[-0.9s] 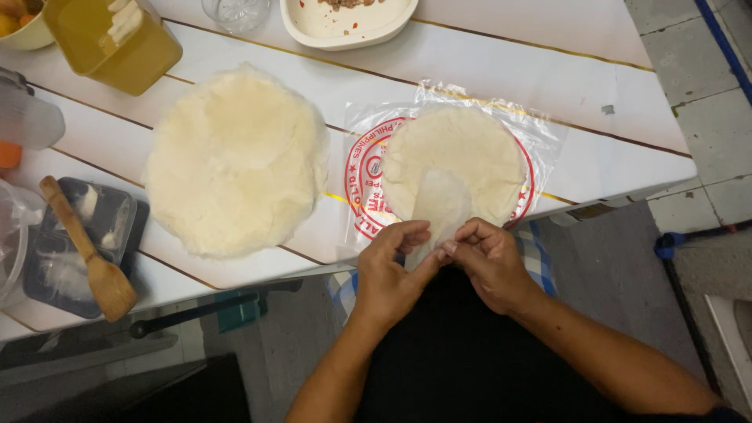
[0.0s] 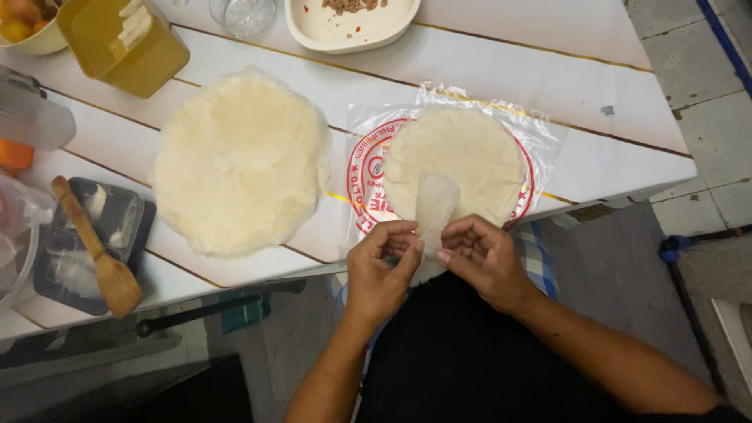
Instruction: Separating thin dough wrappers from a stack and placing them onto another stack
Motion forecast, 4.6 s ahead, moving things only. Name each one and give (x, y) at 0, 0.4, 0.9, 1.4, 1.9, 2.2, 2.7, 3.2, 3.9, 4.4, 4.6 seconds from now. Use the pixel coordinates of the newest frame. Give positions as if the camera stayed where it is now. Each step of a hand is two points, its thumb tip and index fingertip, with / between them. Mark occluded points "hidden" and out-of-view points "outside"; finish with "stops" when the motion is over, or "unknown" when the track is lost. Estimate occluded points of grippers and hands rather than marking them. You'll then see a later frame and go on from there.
thin translucent dough wrapper: (435, 221) (434, 222) (433, 222) (433, 225) (432, 225) (432, 226) (431, 228) (430, 229) (429, 228) (421, 227) (422, 229)
left hand: (420, 245)/(414, 224) (418, 240)/(412, 221) (427, 240)/(419, 223) (430, 241)/(425, 225) (429, 234)/(429, 230) (424, 234)/(426, 232) (422, 236)/(424, 234) (424, 238)/(424, 234) (419, 236)/(419, 236) (429, 234)/(414, 222) (410, 227)/(408, 226)
right hand: (433, 255)/(441, 237) (435, 238)/(442, 233) (436, 242)/(443, 239) (443, 232)/(443, 227) (437, 243)/(436, 239) (439, 242)/(438, 239) (440, 238)/(438, 235) (438, 243)/(438, 242) (436, 233)/(437, 229) (423, 243)/(422, 237) (426, 245)/(426, 241)

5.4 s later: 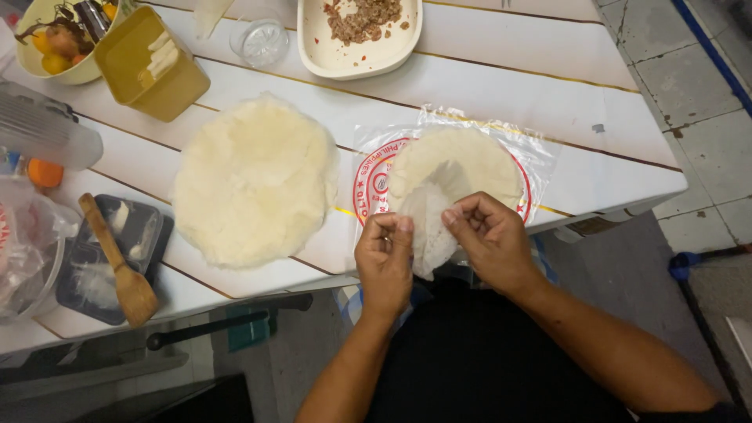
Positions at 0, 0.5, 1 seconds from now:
left hand: (404, 220)/(408, 223) (418, 208)/(417, 214) (427, 208)/(425, 212)
right hand: (447, 214)/(447, 212) (442, 220)/(442, 217) (446, 199)/(449, 193)

